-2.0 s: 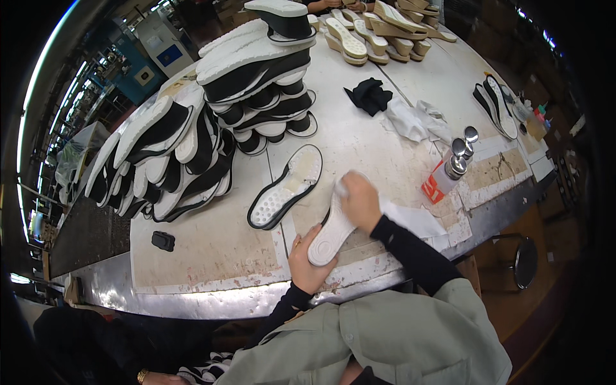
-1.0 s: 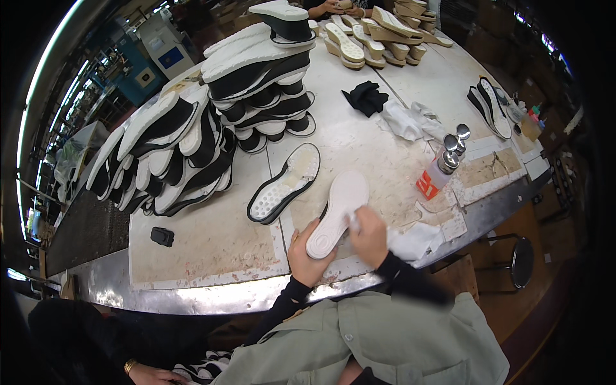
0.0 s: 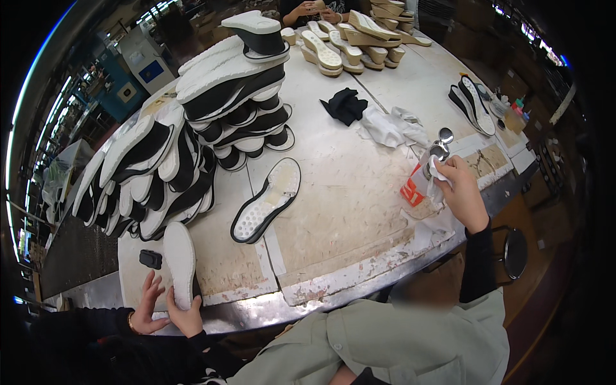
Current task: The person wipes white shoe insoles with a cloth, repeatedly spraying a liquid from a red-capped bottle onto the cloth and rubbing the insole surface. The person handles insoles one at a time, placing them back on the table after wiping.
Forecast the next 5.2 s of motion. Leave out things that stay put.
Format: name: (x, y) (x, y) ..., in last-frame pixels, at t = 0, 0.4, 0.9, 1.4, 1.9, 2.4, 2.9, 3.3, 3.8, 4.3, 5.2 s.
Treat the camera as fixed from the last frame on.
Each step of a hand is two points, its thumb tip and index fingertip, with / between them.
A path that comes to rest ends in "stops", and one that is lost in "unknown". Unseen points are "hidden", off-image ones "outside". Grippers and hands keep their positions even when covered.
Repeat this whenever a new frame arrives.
white and black wedge sole: (181, 264) (199, 268) (172, 294) (172, 294) hidden hidden hidden hidden hidden hidden hidden
white and black wedge sole: (267, 201) (267, 201) (308, 219) (335, 219) (335, 223) (324, 228) (312, 244) (313, 238) (313, 237) (309, 244) (313, 244)
white wiping cloth: (435, 193) (432, 190) (438, 184) (373, 229) (372, 235) (371, 239) (375, 234) (354, 230) (353, 235) (357, 251) (370, 229)
left hand: (195, 297)/(169, 286) (239, 268)/(205, 250) (280, 230)/(288, 226) (325, 266)/(301, 237) (321, 262)/(309, 242) (320, 263)/(297, 239) (315, 273)/(293, 249) (312, 273)/(292, 250) (313, 271)/(291, 250) (312, 271)/(292, 248) (307, 278)/(288, 253)
right hand: (437, 179)/(437, 169) (440, 175)/(434, 164) (441, 173)/(437, 163) (317, 250)/(303, 245) (317, 265)/(302, 262) (325, 268)/(312, 261) (323, 230)/(312, 219) (332, 200)/(332, 196) (332, 209)/(336, 203) (308, 216)/(309, 212) (334, 184)/(337, 181)

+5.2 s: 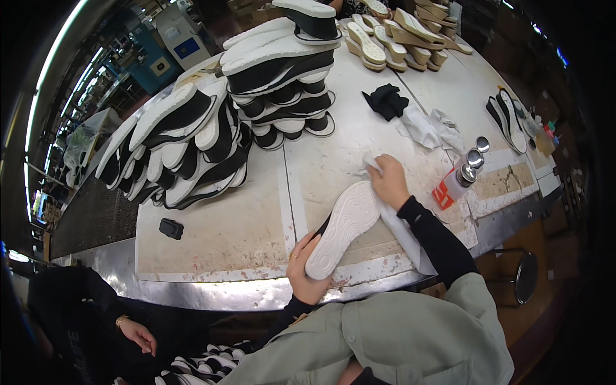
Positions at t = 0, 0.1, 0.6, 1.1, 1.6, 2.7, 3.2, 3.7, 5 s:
white and black wedge sole: (342, 229) (325, 229) (216, 239) hidden hidden hidden hidden hidden hidden
white and black wedge sole: (309, 14) (309, 14) (309, 14) (309, 14) outside (359, 215) (374, 207) (373, 212) (366, 202)
white and black wedge sole: (317, 36) (317, 36) (317, 36) (317, 36) (305, 19) (299, 188) stops
white wiping cloth: (397, 223) (396, 213) (417, 211) (450, 219) (462, 204) (390, 228) (340, 231) (333, 250) (333, 236)
left hand: (330, 263)/(315, 235) (316, 270)/(294, 243) (217, 267)/(191, 258) (347, 56)/(323, 2) (316, 32)/(288, 1) (350, 245)/(326, 212) (356, 244)/(343, 222) (354, 248)/(345, 222) (355, 233)/(342, 212)
right hand: (368, 173)/(371, 170) (383, 165)/(385, 166) (426, 186)/(417, 182) (466, 200)/(460, 191) (471, 174)/(473, 168) (393, 229)/(384, 220) (349, 231)/(340, 221) (343, 253)/(326, 245) (345, 237)/(326, 231)

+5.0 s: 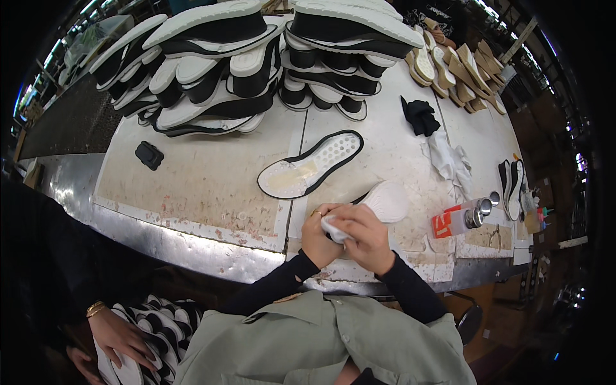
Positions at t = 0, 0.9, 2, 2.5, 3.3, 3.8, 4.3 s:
white and black wedge sole: (373, 206) (365, 202) (365, 202) (365, 202) (360, 207) (363, 210) (367, 209)
white wiping cloth: (335, 228) (383, 241) (386, 252) (391, 258) (436, 255) (434, 254) (338, 235)
left hand: (350, 232)/(346, 206) (369, 249)/(374, 229) (370, 248)/(373, 228) (390, 247)/(387, 215) (342, 236)/(329, 200) (348, 237)/(338, 199) (342, 232)/(342, 204)
right hand: (345, 233)/(332, 221) (385, 237)/(387, 218) (439, 231)/(463, 226) (392, 255)/(399, 240) (467, 215)/(471, 212) (473, 218)/(477, 215) (334, 239)/(326, 230)

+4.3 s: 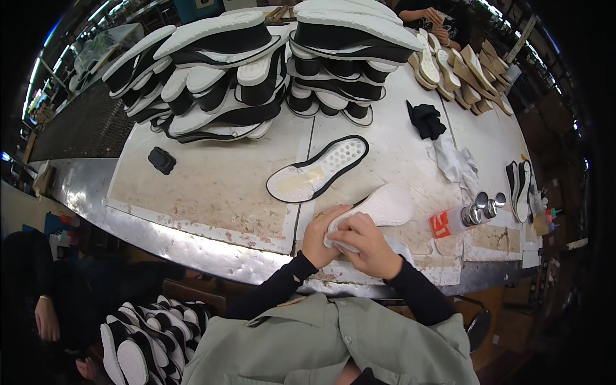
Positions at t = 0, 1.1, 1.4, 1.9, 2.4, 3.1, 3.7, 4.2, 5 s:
white and black wedge sole: (373, 212) (347, 222) (347, 225) (353, 223) (352, 222) (203, 191) (206, 196) stops
white and black wedge sole: (318, 170) (318, 170) (318, 170) (318, 170) (318, 170) (318, 170) (335, 155) (357, 204) (369, 210)
white wiping cloth: (345, 237) (373, 240) (356, 239) (382, 241) (380, 247) (425, 264) (435, 257) (434, 258) (337, 240)
left hand: (349, 234)/(348, 208) (337, 252)/(329, 221) (336, 253)/(328, 222) (337, 252)/(329, 222) (335, 253)/(325, 222) (195, 212)/(168, 199) (350, 161)/(352, 126) (339, 233)/(330, 202) (344, 247)/(345, 214)
right hand: (340, 242)/(332, 232) (370, 189)/(374, 189) (346, 206)/(350, 203) (392, 193)/(394, 194) (396, 202)/(399, 203) (447, 237)/(449, 228) (465, 212)/(469, 209) (470, 215)/(474, 212) (332, 243)/(331, 232)

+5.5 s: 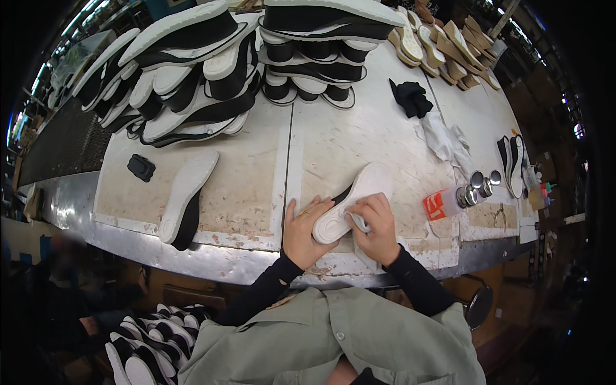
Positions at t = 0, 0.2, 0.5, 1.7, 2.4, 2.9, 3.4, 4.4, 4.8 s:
white and black wedge sole: (350, 203) (351, 203) (350, 203) (341, 190) (341, 190) (341, 190) (341, 190) (342, 197) (341, 199)
white wiping cloth: (360, 231) (360, 228) (352, 238) hidden (387, 250) (395, 254) (364, 235) (371, 237) (376, 216)
pump bottle with red label: (480, 191) (480, 191) (480, 191) (480, 191) (466, 193) (457, 190) (176, 168) (58, 186) (58, 186)
left hand: (336, 241)/(332, 203) (338, 240)/(330, 203) (337, 240)/(328, 203) (447, 250)/(485, 215) (461, 205)/(480, 147) (449, 209)/(445, 145) (191, 171)/(138, 137) (337, 242)/(325, 198) (334, 235)/(327, 201)
right hand: (348, 224)/(347, 217) (348, 227)/(351, 220) (340, 234)/(342, 224) (356, 205)/(355, 193) (331, 214)/(335, 193) (336, 216)/(339, 196) (352, 207)/(357, 204) (362, 194)/(367, 191) (363, 162)/(366, 161)

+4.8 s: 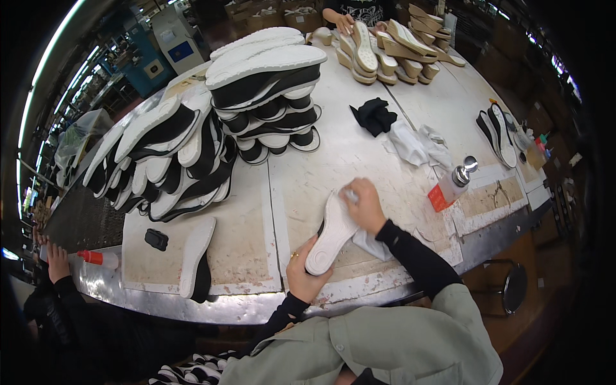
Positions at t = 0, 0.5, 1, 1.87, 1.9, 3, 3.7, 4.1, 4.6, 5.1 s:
white and black wedge sole: (333, 232) (335, 232) (335, 231) (339, 247) (341, 244) (343, 238) (248, 243) (184, 252) (181, 255) hidden
white wiping cloth: (368, 239) (436, 222) (441, 212) (408, 230) (411, 227) (404, 234) (396, 253) stops
left hand: (330, 266)/(316, 238) (329, 268)/(315, 239) (328, 268)/(314, 238) (333, 274)/(322, 247) (333, 274)/(323, 247) (333, 272)/(322, 244) (260, 276)/(236, 260) (196, 269)/(161, 261) (252, 117)/(236, 119) (246, 106)/(250, 65)
right hand: (342, 194)/(345, 192) (468, 182)/(472, 182) (465, 173)/(470, 172) (353, 215)/(357, 212) (354, 202)/(358, 200) (364, 235)/(371, 232) (362, 239)/(366, 243) (357, 230)/(361, 232) stops

